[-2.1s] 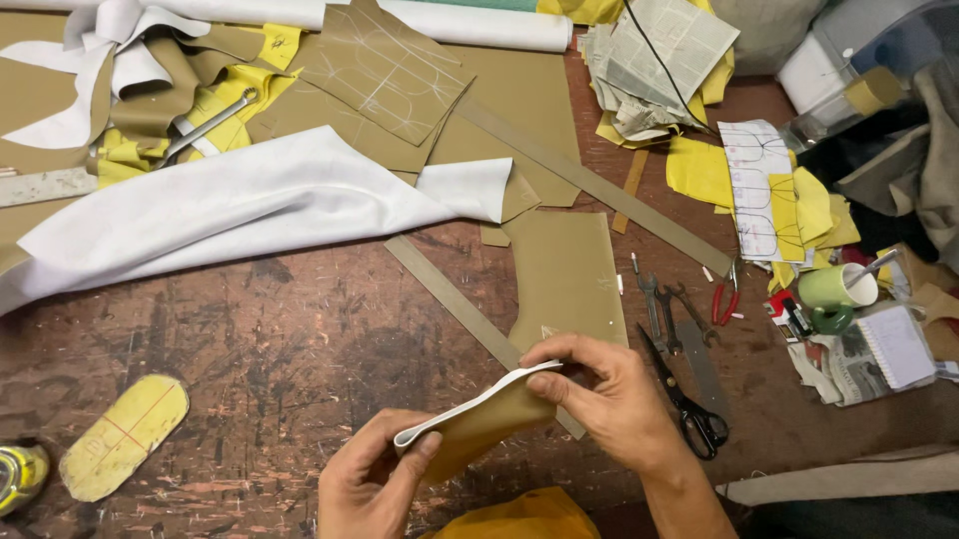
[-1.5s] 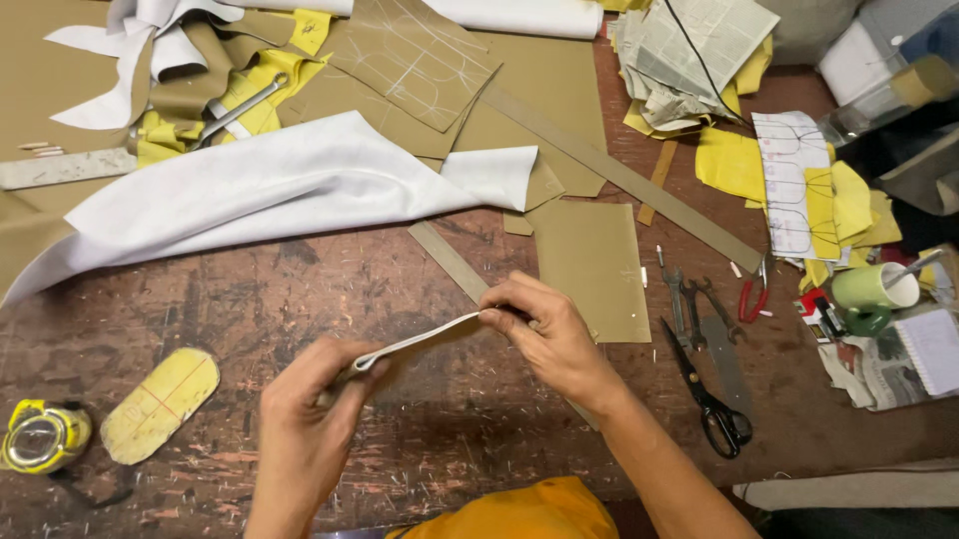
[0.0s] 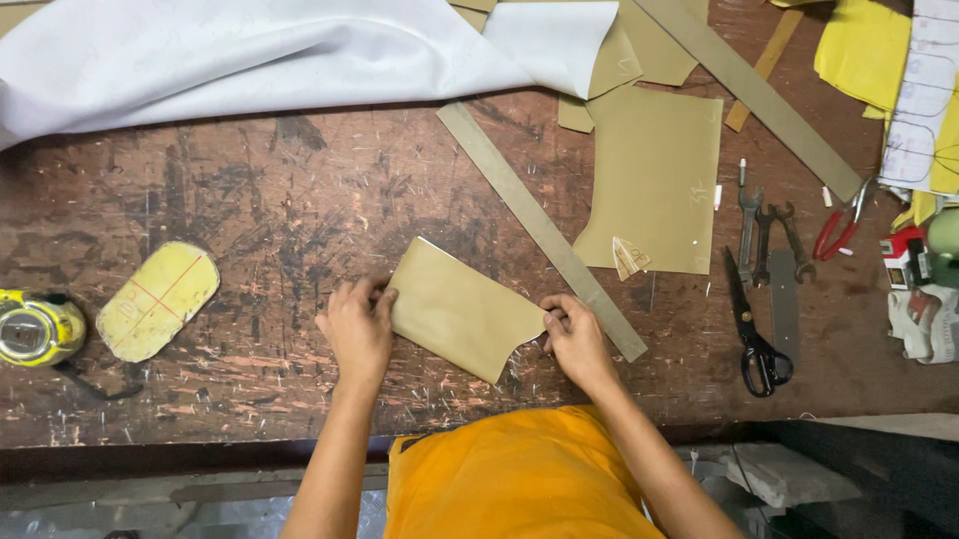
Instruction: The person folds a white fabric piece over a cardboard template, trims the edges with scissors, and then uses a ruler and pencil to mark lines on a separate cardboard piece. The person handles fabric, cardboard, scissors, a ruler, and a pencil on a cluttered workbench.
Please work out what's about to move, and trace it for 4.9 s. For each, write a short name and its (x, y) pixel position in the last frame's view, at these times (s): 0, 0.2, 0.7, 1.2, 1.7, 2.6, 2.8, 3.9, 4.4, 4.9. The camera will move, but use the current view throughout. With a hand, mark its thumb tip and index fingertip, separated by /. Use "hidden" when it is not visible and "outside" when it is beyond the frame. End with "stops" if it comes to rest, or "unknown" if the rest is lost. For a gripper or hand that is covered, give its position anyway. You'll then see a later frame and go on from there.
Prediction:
folded white and tan fabric piece: (462, 310) (477, 318) (459, 332) (465, 333) (456, 333) (444, 331) (433, 314) (423, 318) (403, 207) (420, 319)
left hand: (392, 294)/(385, 284) (424, 285)/(431, 249) (409, 290)/(417, 266) (412, 283)/(418, 272) (402, 296)/(401, 282) (376, 301)/(378, 293) (365, 282)/(363, 276) (369, 357)/(374, 343) (319, 247)/(331, 241) (369, 387)/(377, 373)
right hand: (543, 316)/(541, 307) (554, 325)/(550, 318) (545, 320)/(543, 315) (549, 309)/(548, 299) (533, 301)/(535, 290) (517, 283)/(516, 277) (512, 267)/(513, 264) (507, 324)/(509, 323) (515, 214)/(519, 217) (522, 348)/(522, 345)

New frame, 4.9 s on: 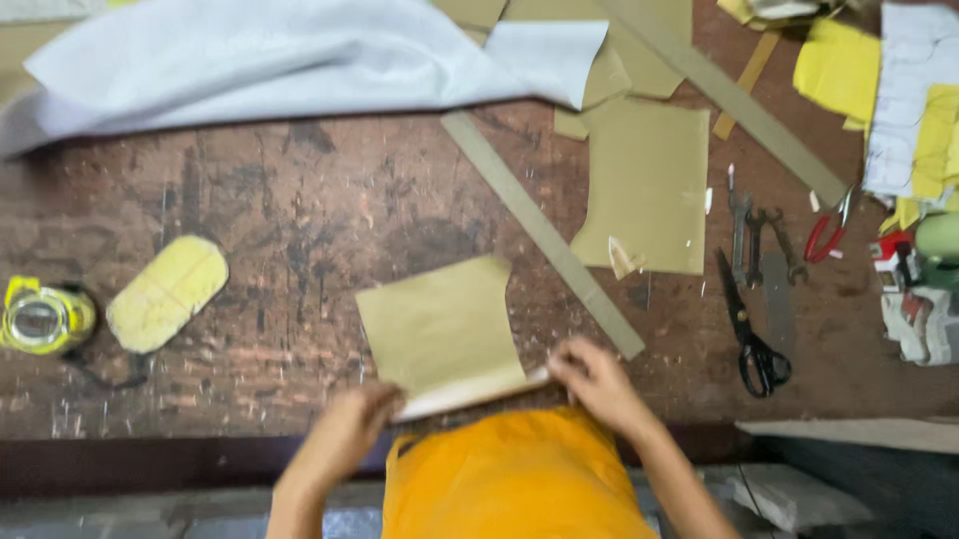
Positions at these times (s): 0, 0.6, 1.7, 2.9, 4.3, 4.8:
left hand: (393, 409)/(400, 394) (374, 318)/(369, 293) (377, 331)/(365, 310) (370, 317)/(367, 306) (364, 320)/(365, 309) (501, 329)/(498, 297)
right hand: (552, 366)/(551, 363) (511, 258)/(517, 255) (508, 290)/(503, 263) (512, 270)/(511, 262) (509, 272)/(514, 265) (516, 320)/(515, 288)

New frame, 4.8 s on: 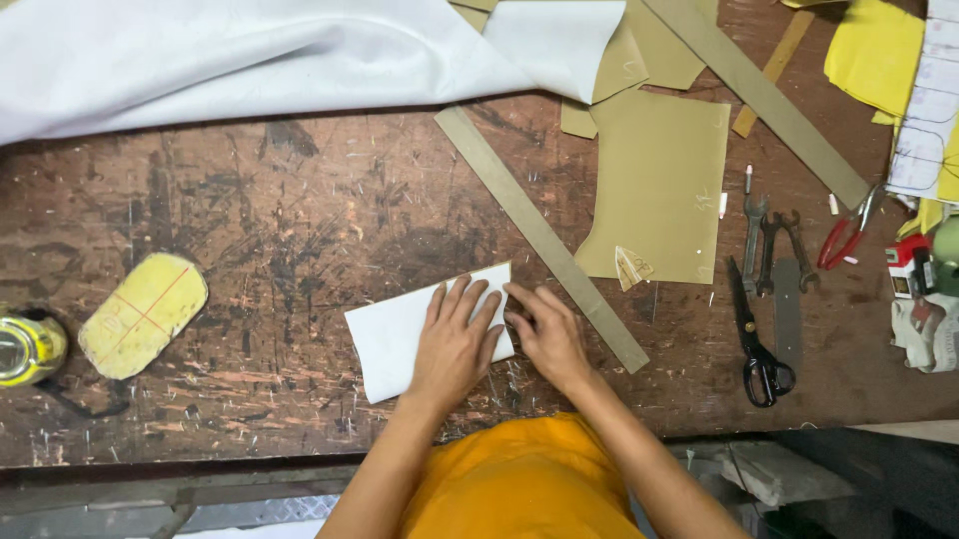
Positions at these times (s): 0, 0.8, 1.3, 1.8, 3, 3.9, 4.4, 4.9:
folded white and tan fabric piece: (432, 331) (425, 329) (428, 331) (427, 328) (413, 342) (421, 335) stops
black tailor's scissors: (751, 335) (751, 335) (751, 335) (751, 335) (751, 335) (747, 336) (748, 340) (700, 389)
left hand: (495, 326)/(491, 293) (486, 326)/(485, 291) (345, 326)/(339, 311) (484, 318)/(485, 293) (473, 332)/(476, 293) (478, 319)/(488, 283) stops
right hand: (510, 316)/(510, 283) (495, 313)/(496, 282) (488, 317)/(496, 281) (494, 313)/(496, 278) (732, 395)/(752, 359) (741, 389)/(768, 370) (731, 402)/(767, 391) (679, 446)/(681, 426)

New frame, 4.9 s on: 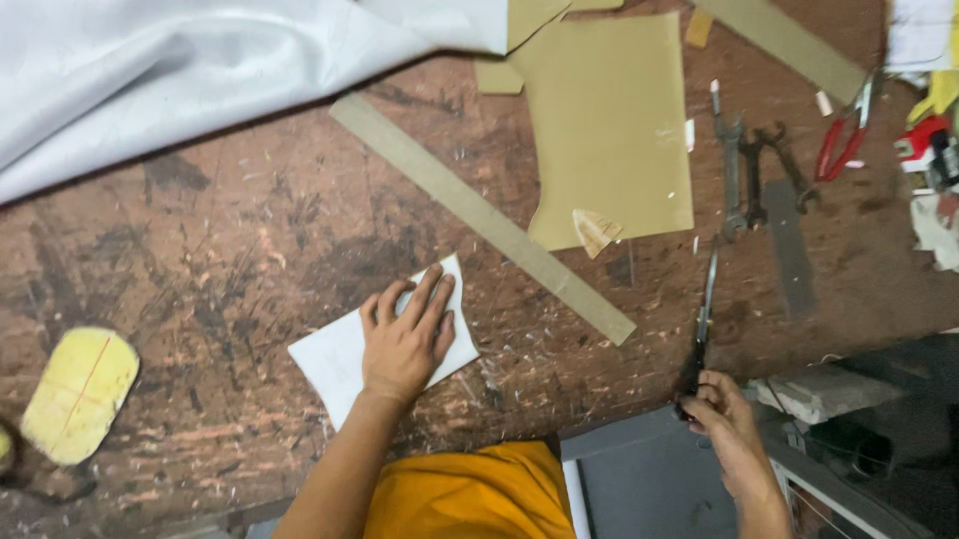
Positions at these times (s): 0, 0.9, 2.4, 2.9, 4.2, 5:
black tailor's scissors: (700, 341) (486, 378) (491, 378) (493, 375) (616, 290) (613, 286)
left hand: (448, 317)/(448, 277) (450, 317)/(452, 276) (457, 320)/(457, 279) (459, 321)/(458, 278) (463, 309)/(460, 265) (404, 302)/(406, 267)
right hand: (694, 399)/(695, 375) (505, 438)/(492, 422) (502, 448)/(497, 419) (503, 435)/(499, 412) (615, 356)/(636, 330) (451, 257)/(452, 234)

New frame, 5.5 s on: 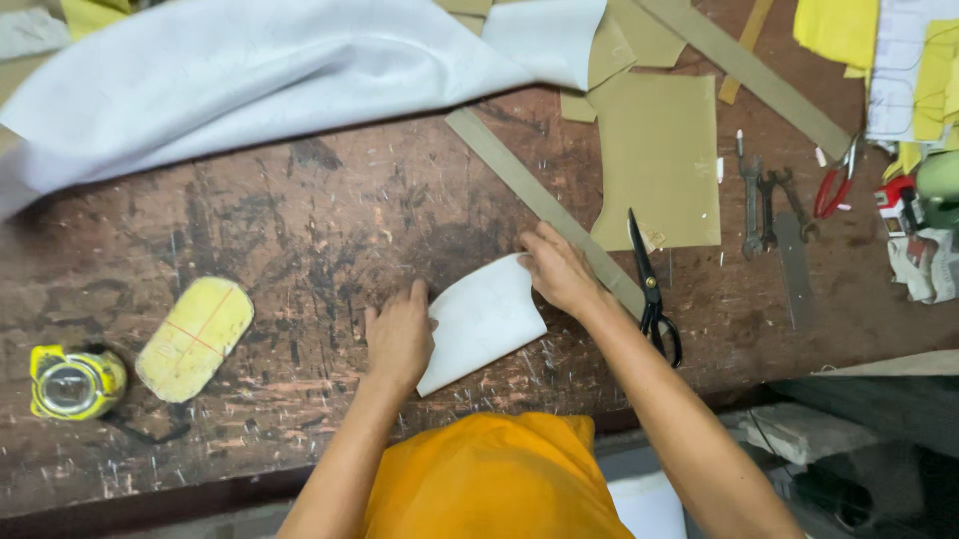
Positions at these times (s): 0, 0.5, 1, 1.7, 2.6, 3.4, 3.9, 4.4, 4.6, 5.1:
folded white and tan fabric piece: (479, 322) (449, 297) (447, 328) (439, 330) (439, 329) stops
black tailor's scissors: (652, 290) (652, 290) (652, 290) (652, 290) (650, 291) (583, 444) (556, 434) (558, 430) (559, 428) (563, 424)
left hand: (432, 321)/(424, 293) (398, 338)/(413, 322) (457, 372)/(473, 342) (482, 372)/(507, 351) (479, 367)/(508, 345) (479, 366)/(510, 343) (480, 367)/(511, 343) stops
right hand: (514, 256)/(515, 238) (546, 329)/(530, 323) (532, 381)/(521, 358) (533, 373)/(527, 353) (640, 360)/(667, 333) (613, 510)/(583, 499) (575, 495)/(558, 471) (578, 499)/(562, 461) (582, 502)/(564, 461) (589, 496)/(572, 460)

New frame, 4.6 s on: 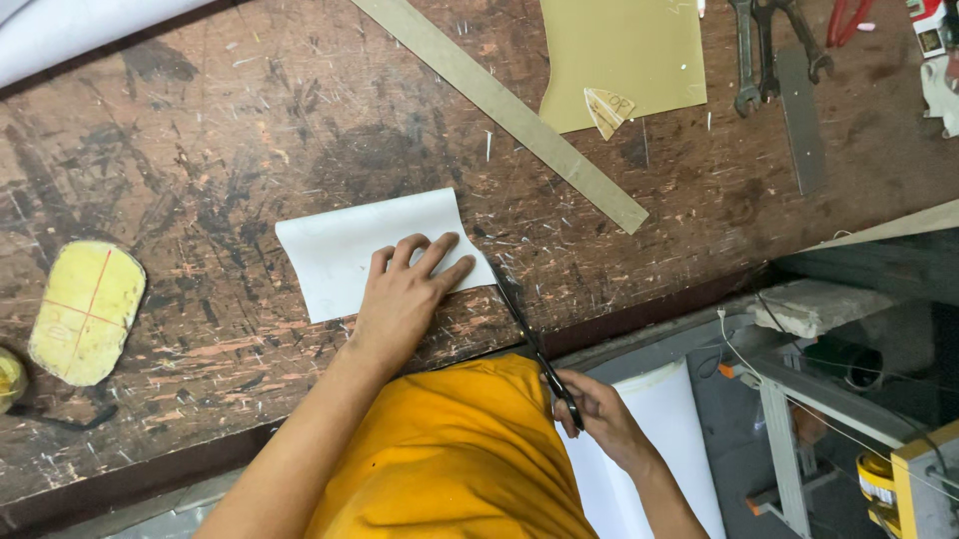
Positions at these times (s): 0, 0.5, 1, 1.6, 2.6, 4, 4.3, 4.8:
folded white and tan fabric piece: (382, 256) (384, 256) (386, 257) (381, 257) (410, 257) (403, 256) (403, 263) (412, 264)
black tailor's scissors: (533, 344) (539, 339) (550, 334) (673, 168) (663, 164) stops
left hand: (436, 289)/(468, 258) (436, 289)/(469, 258) (436, 290)/(471, 258) (435, 290)/(473, 259) (369, 257)/(339, 189) (414, 277)/(411, 241) (345, 279)/(326, 242) (339, 290)/(318, 248)
right hand: (569, 413)/(546, 375) (575, 406)/(556, 373) (587, 396)/(574, 363) (656, 234)/(678, 212) (441, 219)/(441, 199) (484, 262)/(498, 225) (472, 267)/(489, 226) (482, 269)/(499, 225)

